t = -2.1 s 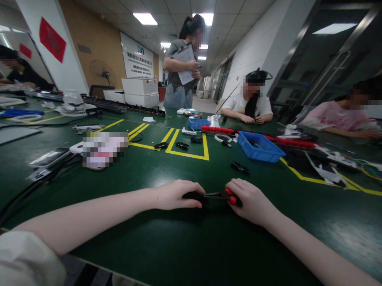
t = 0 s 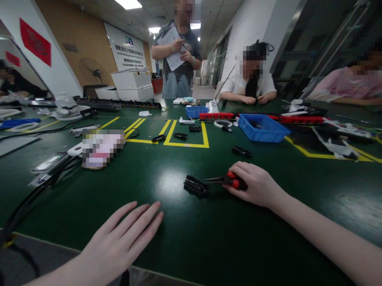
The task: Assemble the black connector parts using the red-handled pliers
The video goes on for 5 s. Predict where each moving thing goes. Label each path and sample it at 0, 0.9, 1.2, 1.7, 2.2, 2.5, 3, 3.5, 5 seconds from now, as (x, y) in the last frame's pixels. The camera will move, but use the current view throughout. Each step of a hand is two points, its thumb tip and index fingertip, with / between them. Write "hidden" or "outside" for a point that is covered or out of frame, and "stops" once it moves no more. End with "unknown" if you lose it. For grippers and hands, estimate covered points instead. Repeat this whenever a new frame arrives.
red-handled pliers: (232, 181) (233, 182) (231, 181) (229, 183) (231, 184) (231, 184) (231, 186) (230, 179) (228, 170)
black plastic connector: (196, 187) (197, 187) (195, 189) (196, 192) (197, 192) (199, 193) (196, 193) (194, 187) (192, 175)
left hand: (139, 229)/(162, 215) (199, 193)/(205, 183) (199, 196)/(203, 186) (200, 201)/(203, 190) (200, 200)/(206, 189) (200, 201)/(207, 190) (199, 204)/(203, 191) (198, 193)/(197, 184) (193, 174)/(192, 174)
right hand: (227, 184)/(228, 176) (228, 185)/(226, 174) (227, 183)/(226, 174) (226, 184)/(224, 175) (228, 185)/(227, 179) (229, 185)/(227, 178) (228, 186)/(228, 180) (225, 183)/(224, 173) (235, 176)/(238, 160)

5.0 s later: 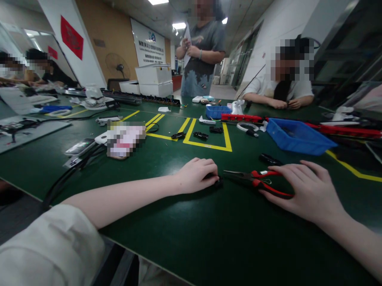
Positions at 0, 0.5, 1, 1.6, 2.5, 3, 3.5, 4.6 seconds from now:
red-handled pliers: (257, 180) (256, 183) (259, 183) (256, 186) (258, 188) (258, 189) (253, 188) (257, 188)
left hand: (217, 178)/(214, 178) (218, 177)/(216, 177) (219, 189)/(221, 181) (220, 190)/(221, 183) (224, 195)/(218, 181) (226, 196)/(215, 185) (225, 198)/(216, 185) (219, 193)/(221, 174)
right hand: (265, 188)/(270, 170) (263, 189)/(267, 173) (265, 189)/(270, 171) (263, 192)/(268, 177) (266, 194)/(263, 177) (265, 195)/(265, 180) (263, 197)/(257, 179) (264, 197)/(263, 181)

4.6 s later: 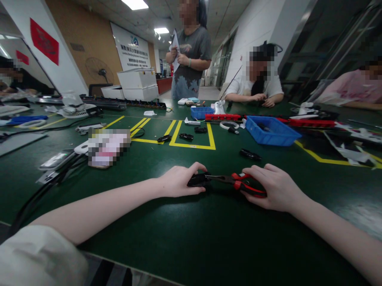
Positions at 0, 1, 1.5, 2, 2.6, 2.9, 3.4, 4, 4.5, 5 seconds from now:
left hand: (203, 190)/(205, 172) (205, 187)/(204, 173) (204, 191)/(204, 175) (204, 192)/(204, 178) (206, 191)/(205, 178) (206, 190)/(205, 177) (207, 192)/(205, 179) (208, 191)/(202, 178) (207, 191)/(204, 180) (207, 195)/(203, 181)
right hand: (244, 188)/(241, 174) (242, 187)/(241, 171) (243, 186)/(241, 169) (243, 187)/(240, 171) (244, 188)/(240, 171) (243, 187)/(241, 171) (242, 186)/(240, 169) (245, 185)/(242, 170) (243, 185)/(236, 167) (243, 188)/(237, 173)

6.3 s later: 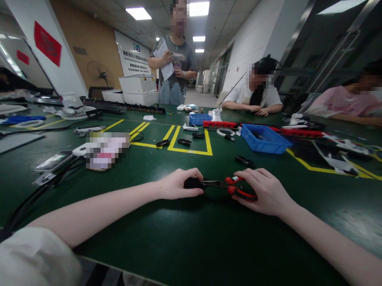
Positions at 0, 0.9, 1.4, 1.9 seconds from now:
left hand: (203, 194)/(202, 184) (202, 182)/(201, 185) stops
right hand: (234, 193)/(234, 176) (237, 193)/(233, 176) (238, 192)/(235, 178) (243, 187)/(236, 175)

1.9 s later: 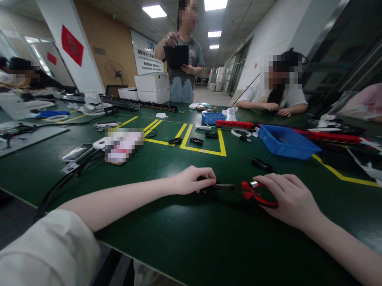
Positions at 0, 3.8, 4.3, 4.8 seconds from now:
red-handled pliers: (247, 190) (248, 183) (247, 183) (252, 182)
right hand: (261, 192)/(254, 180) (251, 192)/(252, 178) (250, 195)/(252, 178) (254, 191)/(253, 174)

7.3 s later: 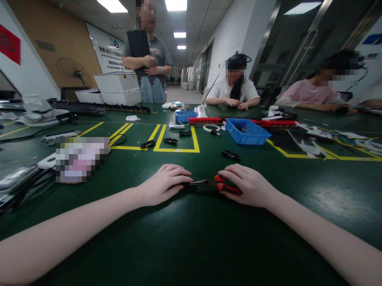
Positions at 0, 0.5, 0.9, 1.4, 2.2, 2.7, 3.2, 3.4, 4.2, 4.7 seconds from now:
left hand: (181, 186)/(194, 182) (181, 188)/(194, 182) (183, 191)/(194, 184) (183, 193)/(193, 186) (184, 196)/(192, 187) stops

